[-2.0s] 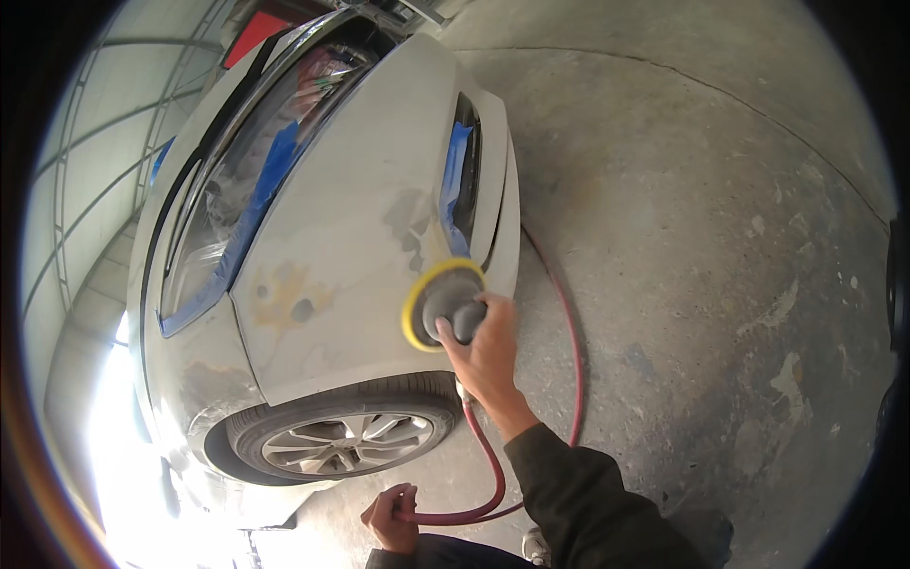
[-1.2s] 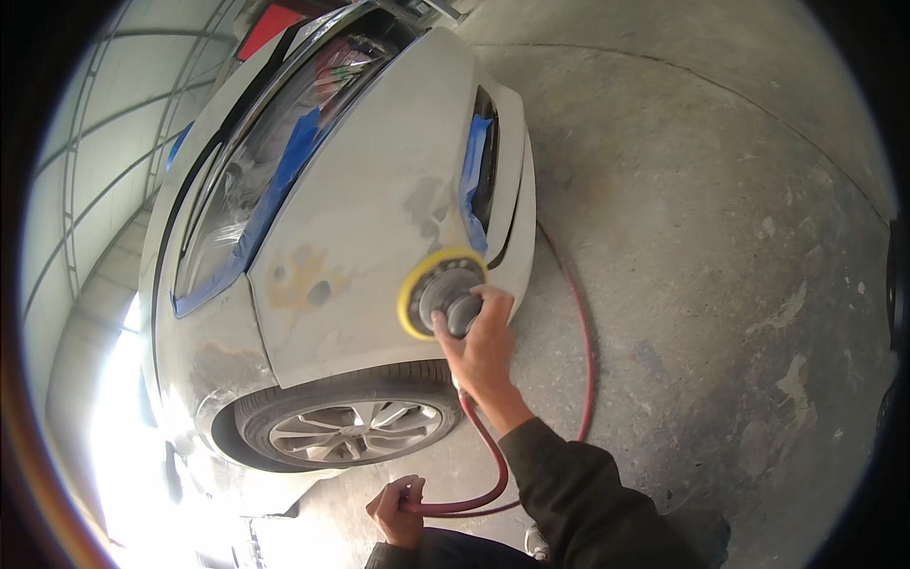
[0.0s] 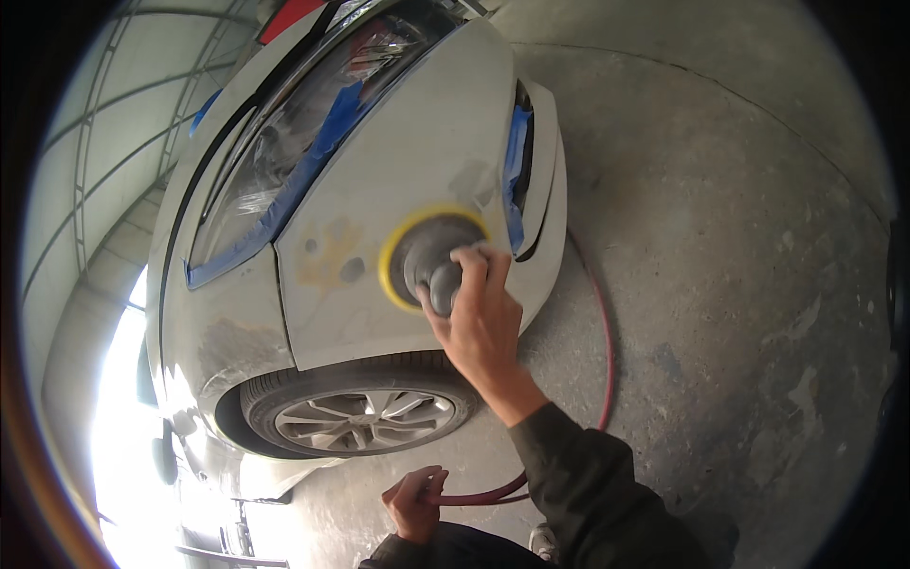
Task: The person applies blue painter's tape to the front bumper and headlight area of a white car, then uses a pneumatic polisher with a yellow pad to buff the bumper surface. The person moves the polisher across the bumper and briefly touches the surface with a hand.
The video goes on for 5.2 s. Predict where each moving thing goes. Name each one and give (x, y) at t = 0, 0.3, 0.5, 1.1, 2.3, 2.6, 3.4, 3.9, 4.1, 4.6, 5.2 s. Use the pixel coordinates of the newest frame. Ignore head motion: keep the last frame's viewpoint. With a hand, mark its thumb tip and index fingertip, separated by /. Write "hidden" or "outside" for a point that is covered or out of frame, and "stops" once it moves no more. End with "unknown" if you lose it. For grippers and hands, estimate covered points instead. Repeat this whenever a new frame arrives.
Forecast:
pneumatic polisher with yellow pad: (437, 262) (452, 227) (444, 209) (514, 243) (441, 297) (468, 291) (422, 330) (415, 261) (456, 250) (439, 310) (394, 323)
red air hose: (493, 496) (490, 488) (487, 486) (500, 493) (496, 503) (500, 499) (495, 497) (495, 502) (496, 508) (494, 489) (475, 493)
left hand: (441, 471)/(434, 469) (437, 474)/(430, 472) (436, 476)/(428, 472) (443, 479)/(433, 476) (449, 480)/(438, 474) (450, 476)/(440, 470) (461, 481)/(448, 473) (453, 482)/(443, 477) (450, 483)/(440, 478) (459, 482)/(447, 474) (448, 485)/(436, 475)
right hand: (426, 294)/(459, 256) (433, 253)/(475, 217) (427, 239)/(473, 200) (491, 259)/(535, 236) (432, 323)/(466, 292) (449, 318)/(489, 289) (410, 358)/(431, 324) (407, 292)/(436, 249) (435, 272)/(474, 236) (423, 342)/(453, 313) (391, 361)/(407, 329)

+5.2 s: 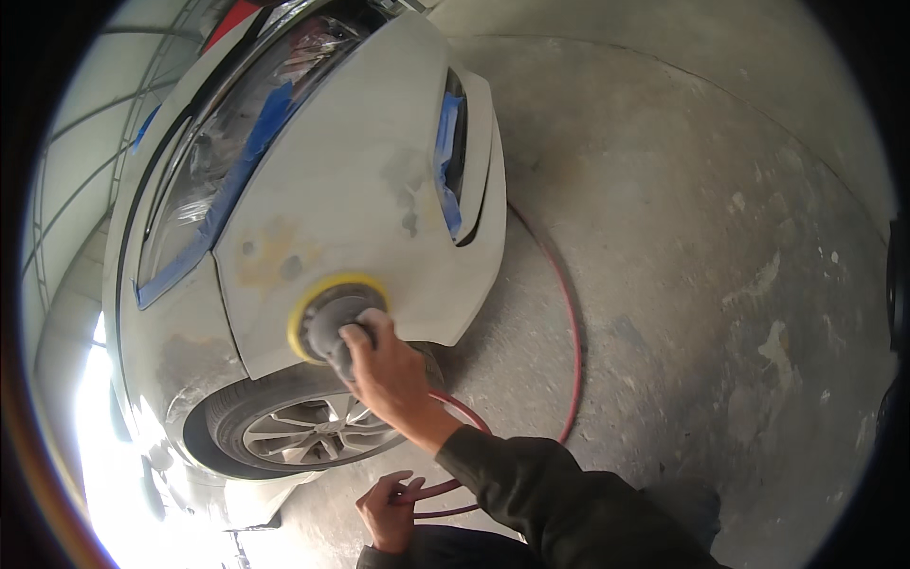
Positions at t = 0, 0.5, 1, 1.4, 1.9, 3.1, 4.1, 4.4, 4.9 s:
pneumatic polisher with yellow pad: (340, 321) (310, 330) (325, 339) (459, 357) (427, 345) (478, 301) (496, 316) (519, 346) (523, 358)
red air hose: (449, 486) (429, 496) (443, 487) (485, 503) (488, 500) (486, 545) (489, 556) (527, 511) (536, 504)
perforated sanding disc: hidden hidden hidden hidden hidden hidden hidden (506, 334) (519, 350)
left hand: (421, 482)/(407, 474) (417, 483)/(405, 476) (427, 480)/(414, 472) (434, 504)/(429, 490) (447, 507)/(441, 488) (434, 471)/(416, 400) (412, 327)/(373, 281) (505, 387)/(493, 362) (529, 405)/(523, 385)
right hand: (343, 361)/(353, 326) (326, 371)/(314, 341) (345, 375)/(336, 350) (450, 378)/(470, 351) (427, 368)/(463, 334) (479, 324)/(518, 283) (497, 326)/(533, 300) (538, 336)/(524, 325) (548, 350)/(526, 343)

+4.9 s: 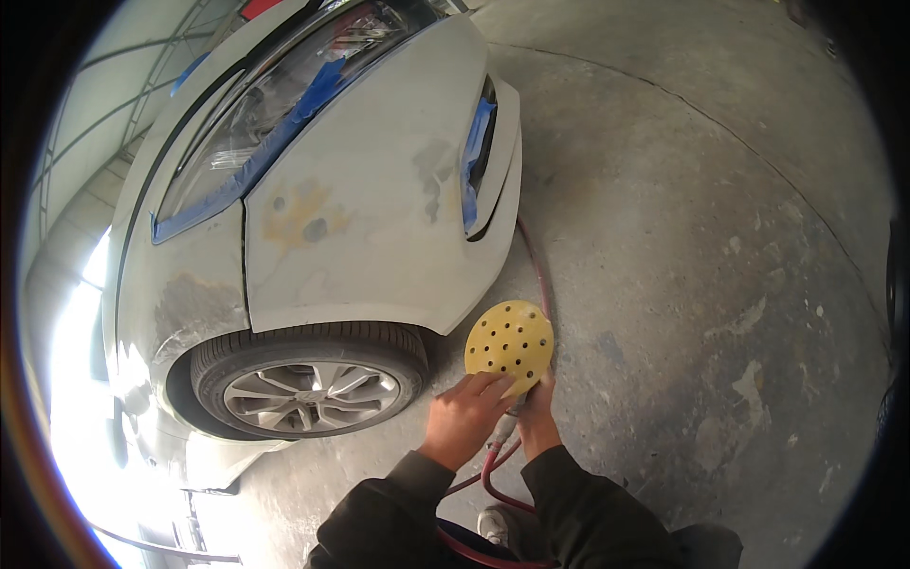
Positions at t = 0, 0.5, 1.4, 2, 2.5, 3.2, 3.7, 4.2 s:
pneumatic polisher with yellow pad: (512, 356) (516, 363) (511, 365) (483, 382) (412, 435) (507, 383) (432, 368) (432, 368)
red air hose: (503, 498) (517, 495) (473, 550) (461, 550) (453, 540) (454, 541) (452, 559) (452, 559)
perforated sanding disc: (509, 347) (499, 350) (489, 361) (462, 379) (397, 440) (349, 477) (361, 481) (389, 398)
left hand: (513, 399)/(510, 378) (500, 378)/(489, 365) (486, 383)/(485, 361) (447, 373)/(446, 372) (386, 419)/(392, 421) (321, 484)/(328, 486) (323, 488)/(334, 489) (293, 431)/(329, 429)
right hand: (535, 353)/(515, 343) (520, 359)/(520, 349) (510, 370)/(526, 337) (480, 384)/(497, 362) (416, 429)/(433, 407) (516, 390)/(524, 359) (568, 430)/(581, 389) outside/(619, 426)

